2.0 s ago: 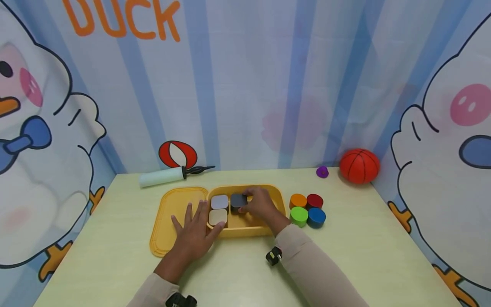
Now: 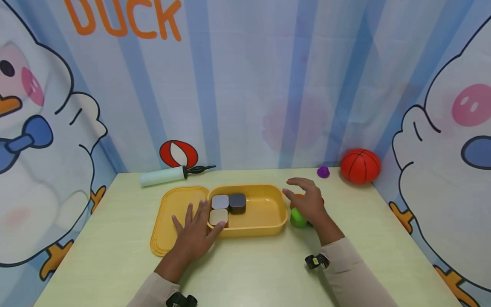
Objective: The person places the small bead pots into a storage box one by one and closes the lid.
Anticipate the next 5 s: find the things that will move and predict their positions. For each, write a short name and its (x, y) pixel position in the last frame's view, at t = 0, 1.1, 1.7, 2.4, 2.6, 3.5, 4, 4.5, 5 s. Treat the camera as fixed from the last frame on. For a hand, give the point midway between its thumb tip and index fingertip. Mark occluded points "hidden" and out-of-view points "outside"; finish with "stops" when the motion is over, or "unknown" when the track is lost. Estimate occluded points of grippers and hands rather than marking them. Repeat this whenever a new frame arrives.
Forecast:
right hand: (282, 184) (314, 195) (318, 209) (316, 211) (314, 211) (314, 212) (314, 212) (318, 210) (316, 202)

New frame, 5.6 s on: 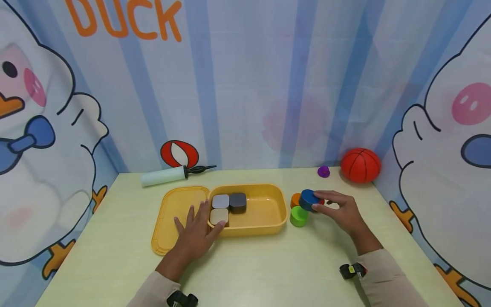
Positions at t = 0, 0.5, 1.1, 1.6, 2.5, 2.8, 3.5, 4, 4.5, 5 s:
blue round bead pot: (309, 200) (294, 194) (273, 197) (259, 201) (245, 214) (245, 215) (240, 216) stops
right hand: (308, 195) (295, 191) (275, 194) (262, 198) (246, 209) (245, 212) (245, 213) (244, 212) (250, 204) (262, 200)

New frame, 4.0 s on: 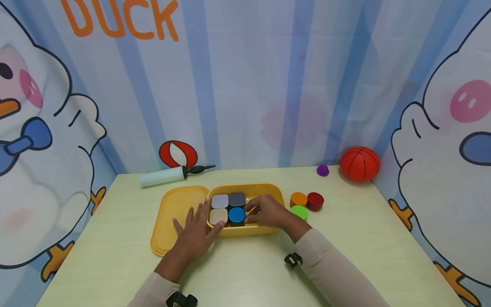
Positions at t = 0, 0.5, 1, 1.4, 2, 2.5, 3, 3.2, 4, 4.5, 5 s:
right hand: (244, 212) (249, 203) (261, 200) (269, 201) (288, 198) (301, 196) (305, 196) stops

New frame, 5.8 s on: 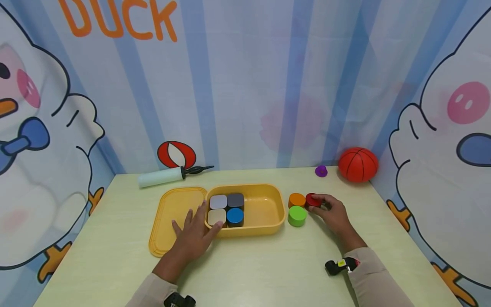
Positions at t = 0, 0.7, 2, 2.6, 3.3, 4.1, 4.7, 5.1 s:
red round bead pot: (313, 201) (314, 201) (319, 185) (308, 182) (292, 182) (268, 187) (258, 190) (256, 191)
right hand: (306, 198) (307, 197) (313, 183) (304, 182) (289, 182) (267, 186) (257, 187) (255, 188)

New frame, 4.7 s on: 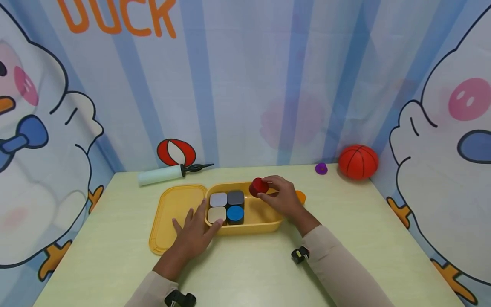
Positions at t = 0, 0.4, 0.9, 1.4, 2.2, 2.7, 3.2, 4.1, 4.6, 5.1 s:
red round bead pot: (259, 188) (256, 189) (254, 192) (254, 195) (253, 199) stops
right hand: (257, 185) (255, 186) (253, 189) (253, 191) (251, 196) (252, 198) (254, 196) (269, 187) (284, 186) (294, 188)

